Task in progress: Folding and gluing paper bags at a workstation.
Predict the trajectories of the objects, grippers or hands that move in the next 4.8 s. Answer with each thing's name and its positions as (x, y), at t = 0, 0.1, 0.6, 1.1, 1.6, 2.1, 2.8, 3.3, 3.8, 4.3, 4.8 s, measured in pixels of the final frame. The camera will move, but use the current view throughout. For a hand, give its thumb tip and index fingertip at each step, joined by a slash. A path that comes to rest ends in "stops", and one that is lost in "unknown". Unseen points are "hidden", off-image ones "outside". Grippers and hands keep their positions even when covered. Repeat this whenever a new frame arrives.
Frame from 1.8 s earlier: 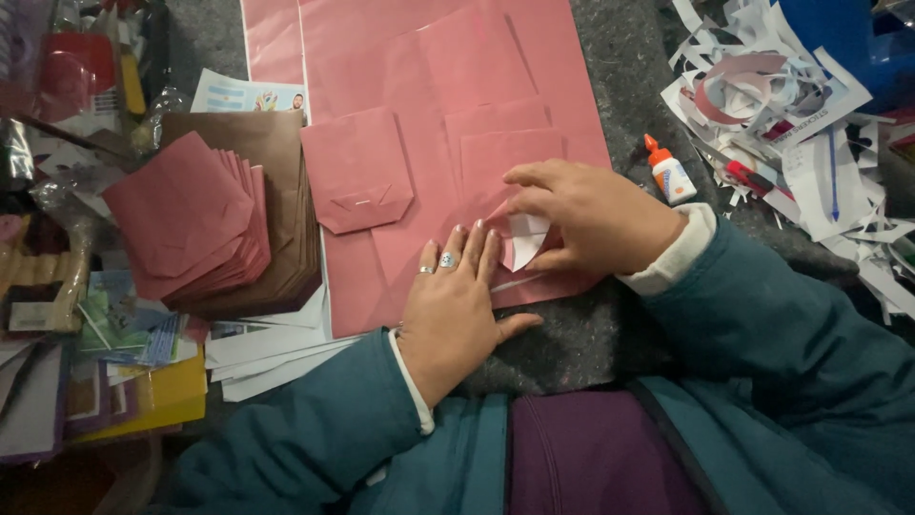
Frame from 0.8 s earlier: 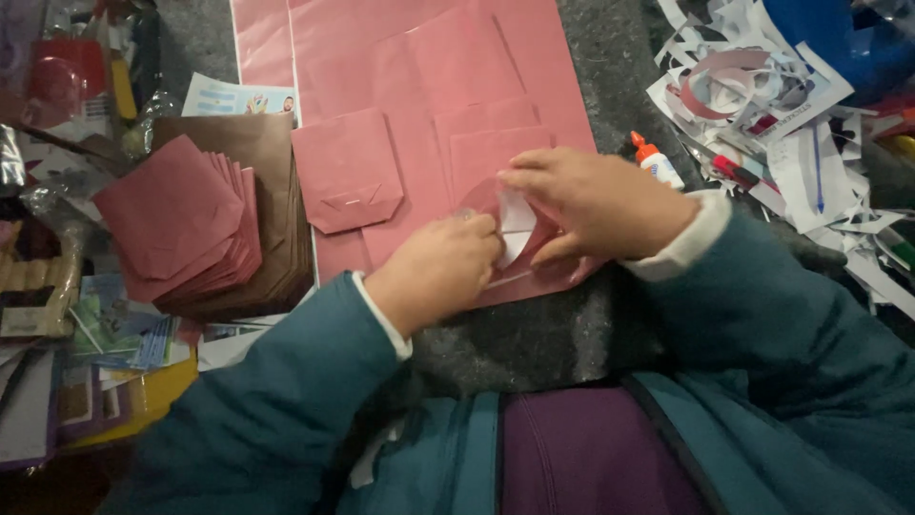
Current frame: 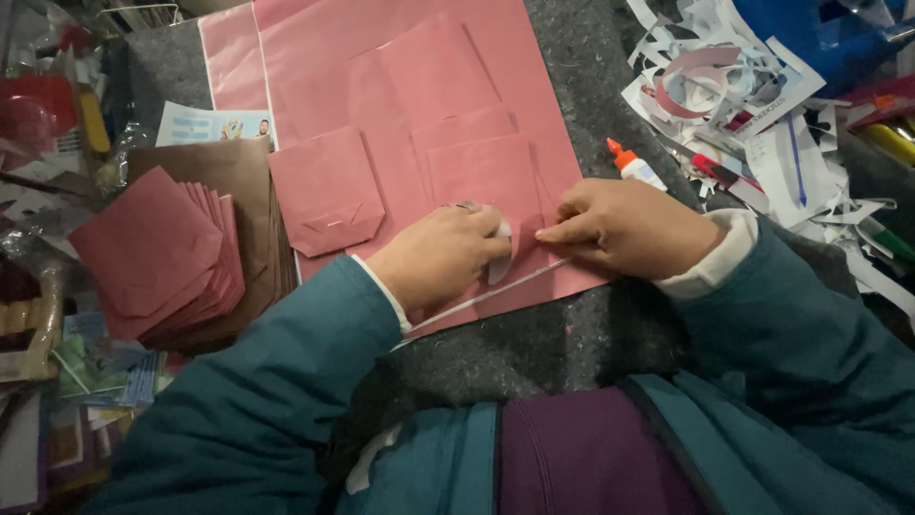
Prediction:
white glue bottle with orange cap: (636, 169) (636, 169) (636, 169) (636, 169) (636, 169) (636, 169) (636, 169) (632, 168) (649, 171) (515, 195) (508, 201)
left hand: (478, 269)/(495, 260) (483, 268)/(494, 264) (479, 266)/(503, 255) (482, 265)/(508, 249) (486, 266)/(508, 246) (482, 258)/(512, 245) (491, 258)/(517, 239) (476, 289)/(478, 280) (462, 298)/(472, 274) (456, 306)/(469, 275) (445, 308)/(464, 278)
right hand: (566, 257)/(541, 242) (566, 258)/(542, 241) (559, 258)/(538, 242) (555, 259)/(537, 241) (541, 248)/(526, 229) (542, 226)/(511, 209) (547, 283)/(533, 279) (620, 175)/(652, 150) (629, 187)/(653, 183) (504, 213)/(508, 195) (493, 215)/(504, 198)

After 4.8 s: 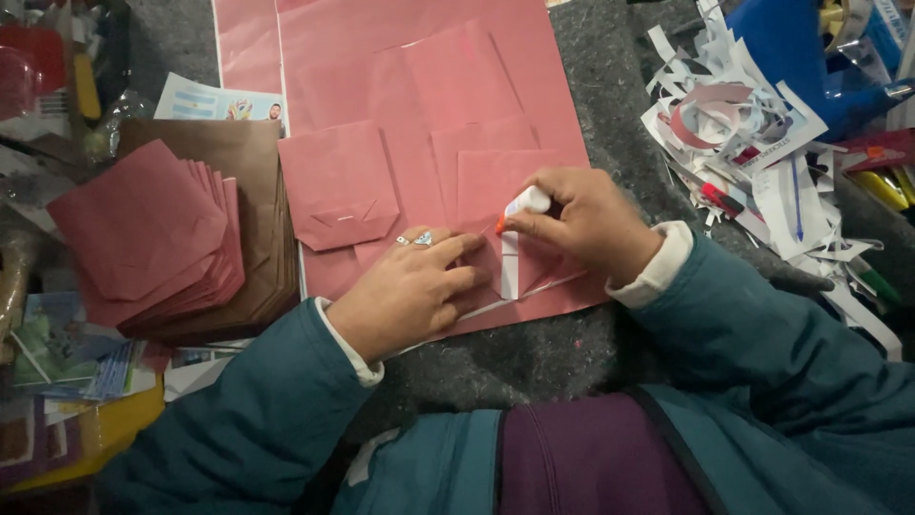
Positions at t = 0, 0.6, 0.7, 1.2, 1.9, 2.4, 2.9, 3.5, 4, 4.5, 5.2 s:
white glue bottle with orange cap: (525, 207) (532, 196) (528, 205) (525, 231) (520, 252) (518, 250) (558, 246) (553, 229) (553, 198) (555, 202) (565, 235)
left hand: (456, 309)/(478, 281) (459, 306)/(479, 281) (457, 306)/(479, 283) (453, 309)/(462, 298) (455, 308)/(479, 299) (455, 306)/(479, 299) (462, 310)/(470, 294) (463, 313)/(473, 294) (464, 316)/(478, 293) (464, 313)/(478, 292) (458, 304)/(478, 285)
right hand: (510, 221)/(522, 204) (519, 208)/(525, 194) (516, 219)/(518, 208) (516, 252)/(517, 229) (512, 279)/(509, 258) (512, 276)/(507, 254) (551, 267)/(550, 248) (542, 248)/(543, 242) (544, 211)/(544, 197) (540, 217)/(546, 207) (553, 255)/(555, 239)

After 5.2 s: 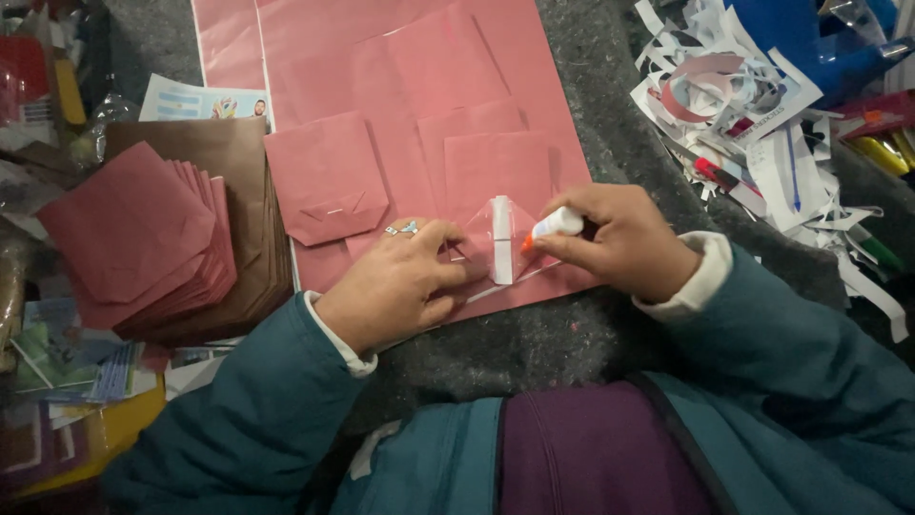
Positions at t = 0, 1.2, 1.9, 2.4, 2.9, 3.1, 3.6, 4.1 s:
pink paper bag: (497, 196) (495, 192) (496, 192) (498, 192) (497, 199) (499, 209) (502, 215) (499, 205)
white glue bottle with orange cap: (553, 227) (551, 234) (531, 250) (539, 248) (632, 188) (647, 198) (647, 193) (647, 187)
left hand: (447, 302)/(467, 282) (450, 297)/(477, 273) (451, 298)/(484, 280) (448, 300)/(481, 281) (461, 293)/(457, 246) (462, 288)/(458, 251) (480, 249)/(471, 237) (480, 241)/(468, 228)
right hand: (542, 248)/(544, 232) (540, 252)/(540, 240) (519, 270)/(526, 257) (526, 267)/(533, 256) (628, 209)/(650, 187) (642, 221)/(676, 211) (564, 240)/(569, 233) (530, 248)/(539, 230)

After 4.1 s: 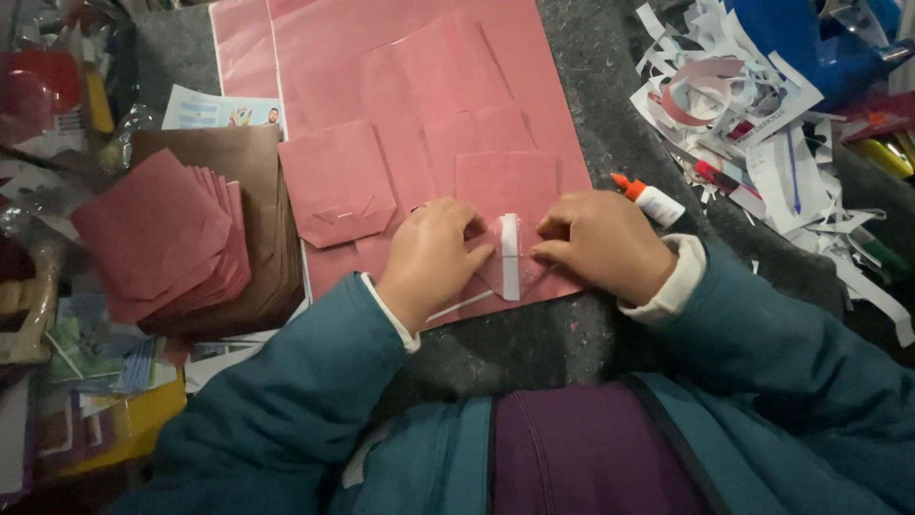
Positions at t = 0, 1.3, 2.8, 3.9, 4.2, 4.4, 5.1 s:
left hand: (487, 246)/(475, 233) (483, 237)/(488, 224) (479, 259)/(489, 246) (491, 259)/(481, 254) (490, 271)/(486, 251) (485, 270)/(482, 253) (474, 265)/(482, 242)
right hand: (537, 253)/(546, 235) (542, 237)/(540, 226) (545, 255)/(532, 246) (545, 243)/(515, 231) (531, 246)/(489, 238) (520, 247)/(476, 235) (554, 279)/(538, 258)

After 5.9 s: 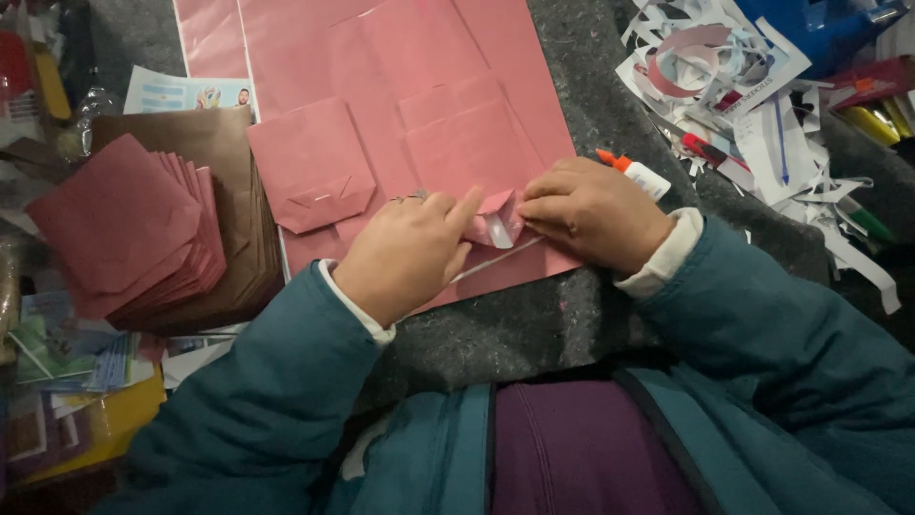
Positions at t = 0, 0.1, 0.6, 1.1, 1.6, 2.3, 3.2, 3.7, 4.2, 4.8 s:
left hand: (467, 247)/(466, 206) (469, 248)/(459, 216) (470, 252)/(460, 245) (477, 253)/(463, 222) (487, 236)/(470, 227) (485, 228)/(470, 222) (489, 223)/(471, 217) (490, 221)/(470, 216) (489, 246)/(468, 220) (490, 241)/(469, 217)
right hand: (531, 228)/(523, 213) (535, 229)/(523, 216) (535, 236)/(522, 225) (525, 230)/(526, 221) (518, 225)/(525, 218) (522, 231)/(531, 222) (550, 233)/(547, 220) (529, 236)/(531, 222) (526, 233)/(535, 223) (530, 231)/(504, 217)

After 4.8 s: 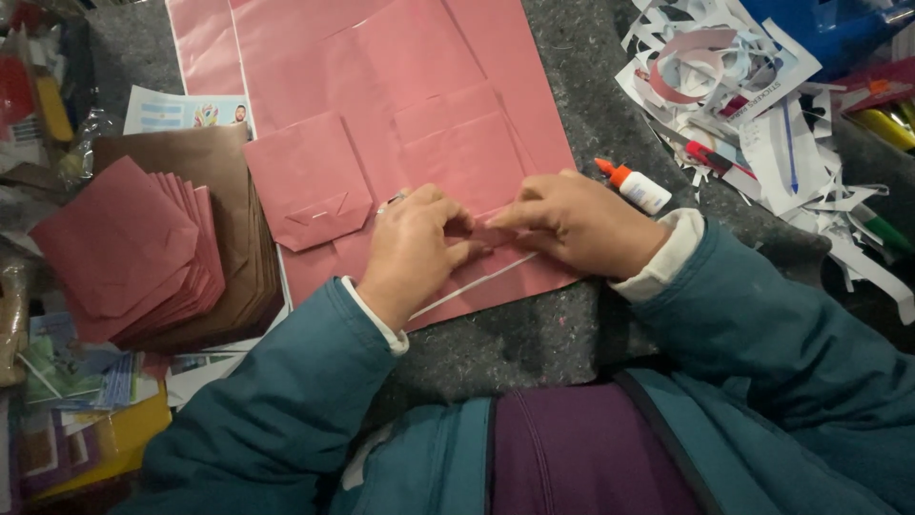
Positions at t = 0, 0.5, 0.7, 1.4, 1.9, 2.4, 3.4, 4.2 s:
left hand: (486, 250)/(464, 227) (483, 249)/(466, 226) (474, 242)/(462, 229) (464, 277)/(479, 222) (461, 272)/(476, 220) (436, 280)/(453, 235) (439, 288)/(458, 258) (548, 195)/(510, 109)
right hand: (525, 240)/(499, 226) (521, 248)/(502, 234) (521, 246)/(499, 232) (537, 247)/(504, 226) (536, 241)/(509, 218) (521, 250)/(490, 217) (537, 252)/(509, 223) (604, 190)/(584, 165)

